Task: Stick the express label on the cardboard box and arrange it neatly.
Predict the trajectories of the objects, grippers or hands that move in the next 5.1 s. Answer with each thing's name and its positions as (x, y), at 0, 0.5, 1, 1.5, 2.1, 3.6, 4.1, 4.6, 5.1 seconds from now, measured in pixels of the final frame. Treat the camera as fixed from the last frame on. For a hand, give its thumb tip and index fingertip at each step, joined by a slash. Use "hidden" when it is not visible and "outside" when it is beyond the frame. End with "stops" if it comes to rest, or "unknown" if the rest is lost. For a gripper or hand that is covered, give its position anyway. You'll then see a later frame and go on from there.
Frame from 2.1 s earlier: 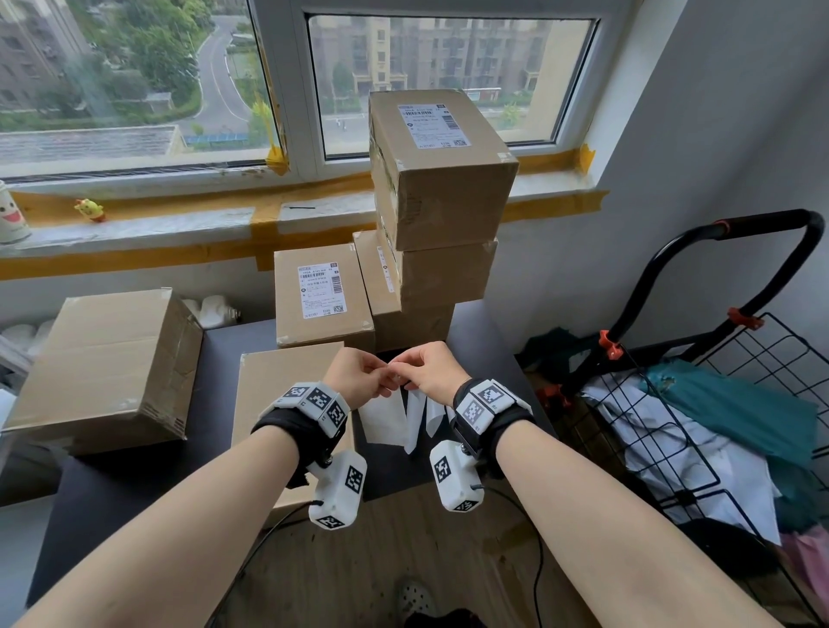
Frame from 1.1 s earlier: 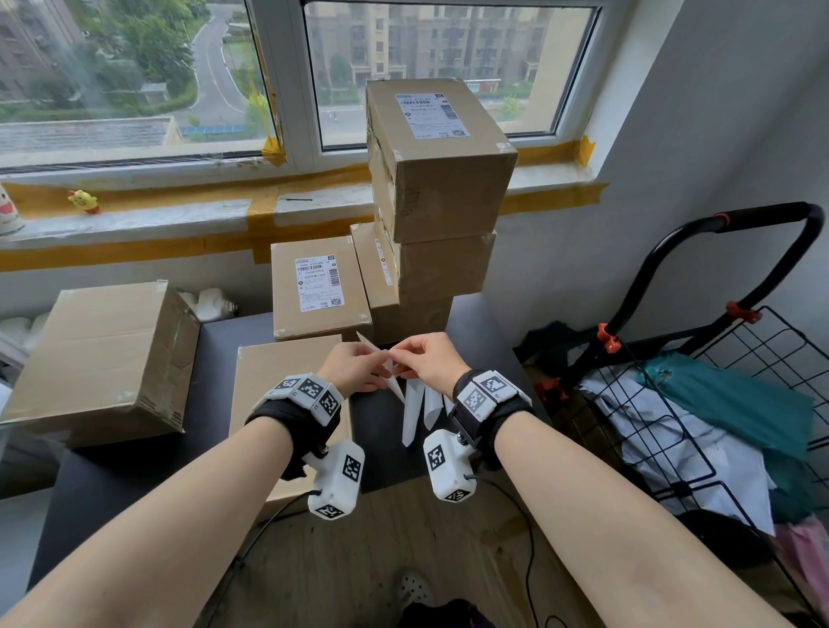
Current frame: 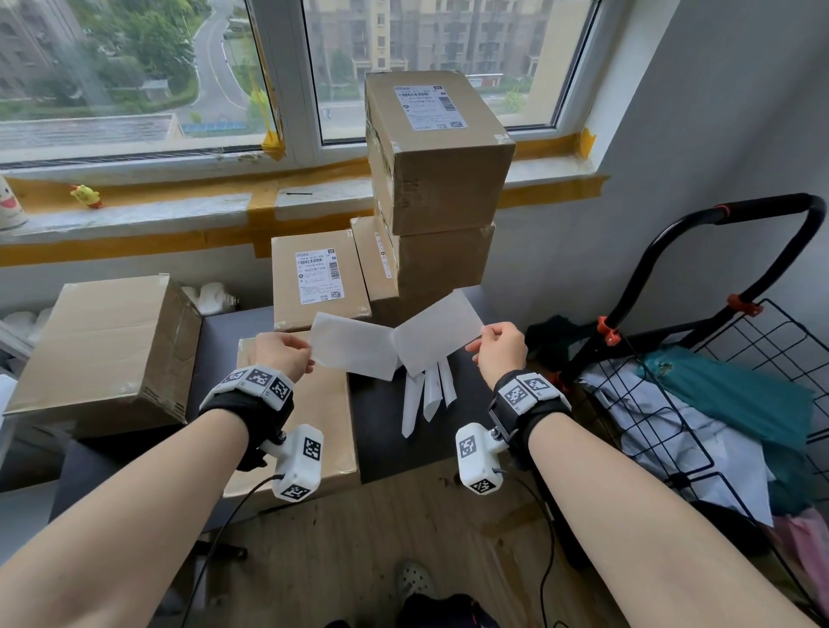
white printed express label: (437, 331) (460, 303) (433, 325) (376, 316) (306, 336) (295, 402) (296, 403) (300, 403) (292, 400)
white label backing paper: (354, 346) (370, 365) (376, 400) stops
left hand: (302, 349)/(311, 349) (338, 358)/(339, 361) (375, 351)/(373, 360) (354, 315)/(357, 325) (275, 362)/(279, 360) (273, 411)/(267, 420) (276, 414)/(267, 423) (281, 396)/(278, 366) (284, 429)/(275, 385)
right hand: (490, 326)/(480, 331) (495, 314)/(485, 319) (463, 313)/(456, 318) (399, 322)/(398, 320) (332, 345)/(334, 352) (313, 395)/(320, 402) (310, 397)/(323, 402) (302, 385)/(307, 350) (291, 421)/(289, 377)

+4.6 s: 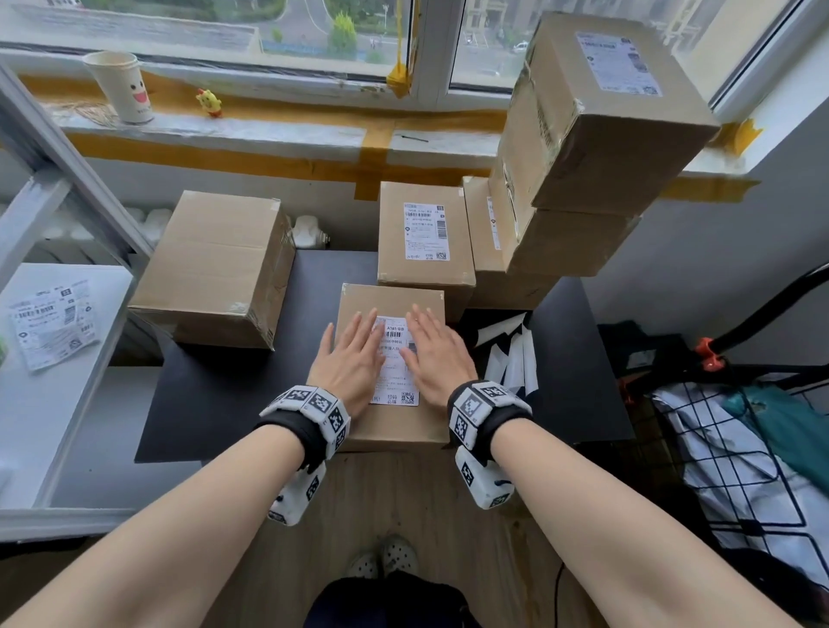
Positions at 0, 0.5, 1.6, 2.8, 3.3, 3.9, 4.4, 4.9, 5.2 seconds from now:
small brown cardboard box: (391, 365) (391, 365) (393, 366) (409, 214) (421, 199) (434, 193) stops
small brown cardboard box: (215, 267) (215, 267) (215, 267) (215, 267) (215, 267) (215, 267) (215, 267) (237, 261) (259, 268)
white printed express label: (395, 360) (392, 357) (397, 360) (413, 180) (426, 167) stops
left hand: (382, 350)/(380, 318) (387, 385)/(378, 338) (333, 374)/(338, 385) (345, 221)/(349, 213) (373, 205)/(367, 184) (235, 215)/(233, 206) (162, 297)/(157, 270) (182, 308)/(169, 282) (211, 319)/(205, 295)
right hand: (403, 344)/(410, 309) (387, 377)/(390, 332) (431, 373)/(437, 367) (454, 225)/(466, 195) (451, 199)/(458, 173) (319, 191)/(325, 163) (224, 281)/(229, 257) (249, 291)/(269, 258) (278, 289)/(294, 259)

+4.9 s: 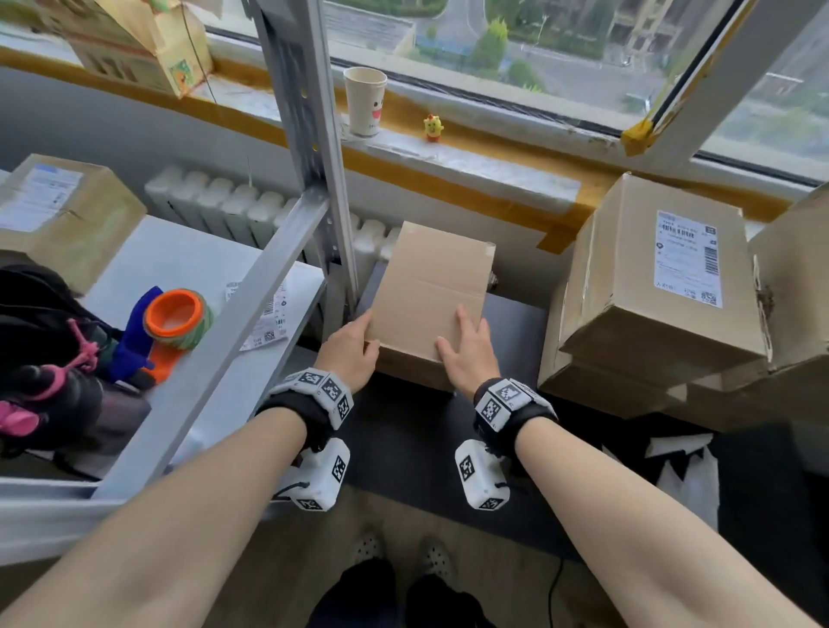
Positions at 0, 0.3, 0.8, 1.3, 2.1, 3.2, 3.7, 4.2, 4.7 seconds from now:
small brown cardboard box: (430, 300) (455, 317) stops
white printed express label: (263, 315) (263, 315) (263, 315) (263, 315) (358, 320) (540, 389) (533, 409) (527, 391) (551, 349)
left hand: (378, 339)/(368, 307) (404, 360)/(398, 331) (294, 359)/(285, 330) (280, 355)/(265, 328) (335, 323)/(339, 310) (508, 385)/(506, 368) (525, 361)/(535, 357) (531, 336)/(533, 339) (538, 329)/(549, 319)
right hand: (439, 337)/(461, 306) (471, 347)/(490, 316) (381, 348)/(382, 308) (379, 372)/(374, 337) (411, 351)/(407, 316) (573, 399)/(568, 397) (562, 381)/(567, 372) (575, 351)/(568, 358) (586, 329)/(572, 334)

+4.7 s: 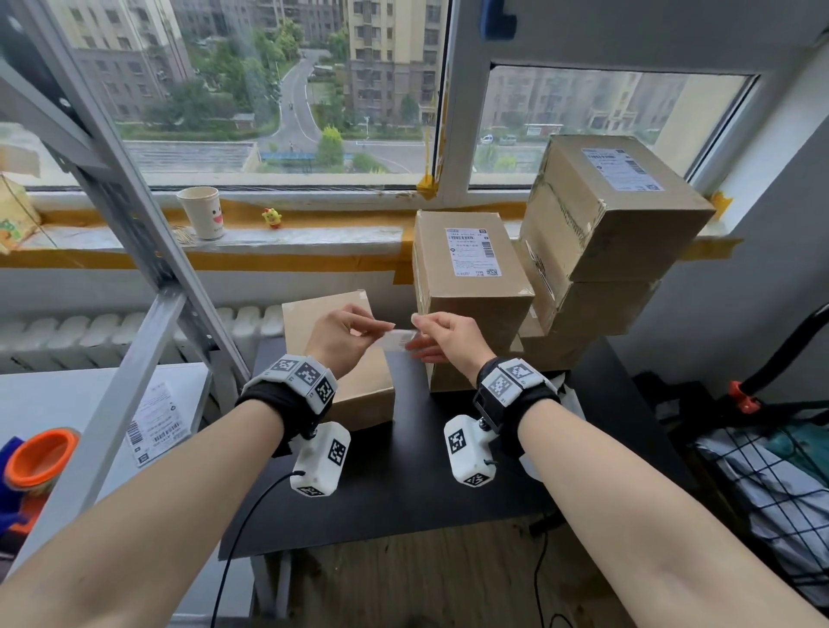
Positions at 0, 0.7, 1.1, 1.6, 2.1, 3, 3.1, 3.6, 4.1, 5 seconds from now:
white printed express label: (398, 341) (393, 335) (375, 364) (375, 378) (380, 383) (403, 360) (410, 361) (452, 354) (501, 350) (491, 379)
white label backing paper: hidden hidden hidden hidden hidden (389, 368) (390, 369) (376, 363) (390, 387) (442, 432)
left hand: (384, 330)/(390, 321) (382, 323)/(389, 333) (378, 319)/(385, 330) (389, 330)/(390, 331) (393, 337)/(398, 341) (382, 355)/(382, 360) (373, 356)/(374, 361) (334, 373)/(338, 373) (366, 388)/(370, 388) (434, 404)/(432, 404)
right hand: (414, 317)/(412, 326) (403, 335)/(399, 331) (386, 334)/(386, 329) (392, 330)/(389, 328) (397, 334)/(393, 337) (423, 354)/(422, 356) (433, 355)/(431, 358) (495, 355)/(489, 356) (529, 356)/(523, 356) (520, 388)/(513, 383)

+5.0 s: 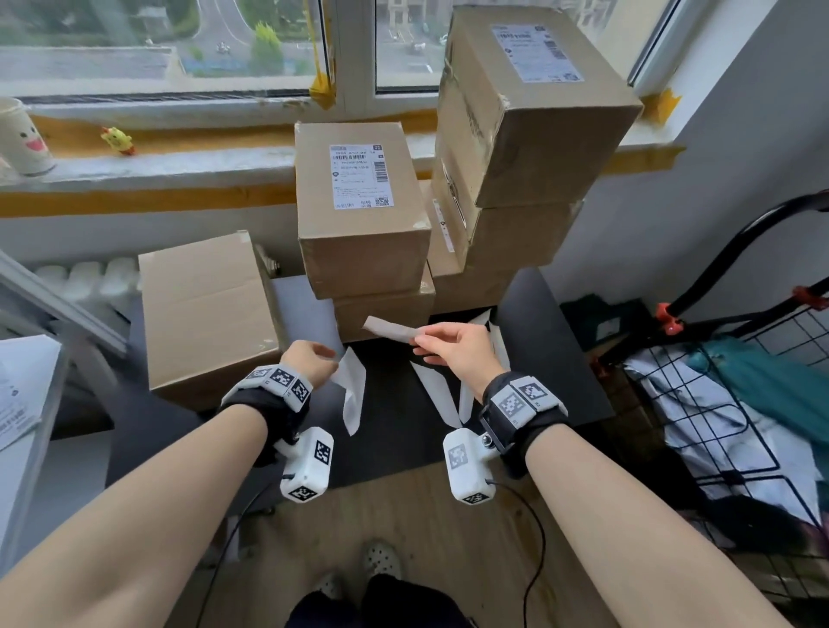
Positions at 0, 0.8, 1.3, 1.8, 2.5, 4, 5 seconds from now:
white printed express label: (391, 330) (243, 325) (191, 281) (190, 290) (199, 300) (195, 301) (205, 303)
white label backing paper: (351, 387) (293, 394) stops
left hand: (335, 360)/(335, 360) (227, 339)/(220, 345) (179, 303)/(172, 305) (170, 315)/(161, 303) (190, 321)/(160, 315) (179, 323)/(178, 292) (168, 353)/(161, 359)
right hand: (420, 339)/(414, 333) (278, 344)/(295, 332) (225, 295)/(230, 303) (217, 293)/(217, 302) (221, 299)/(230, 310) (204, 317)/(200, 283) (243, 327)/(263, 310)

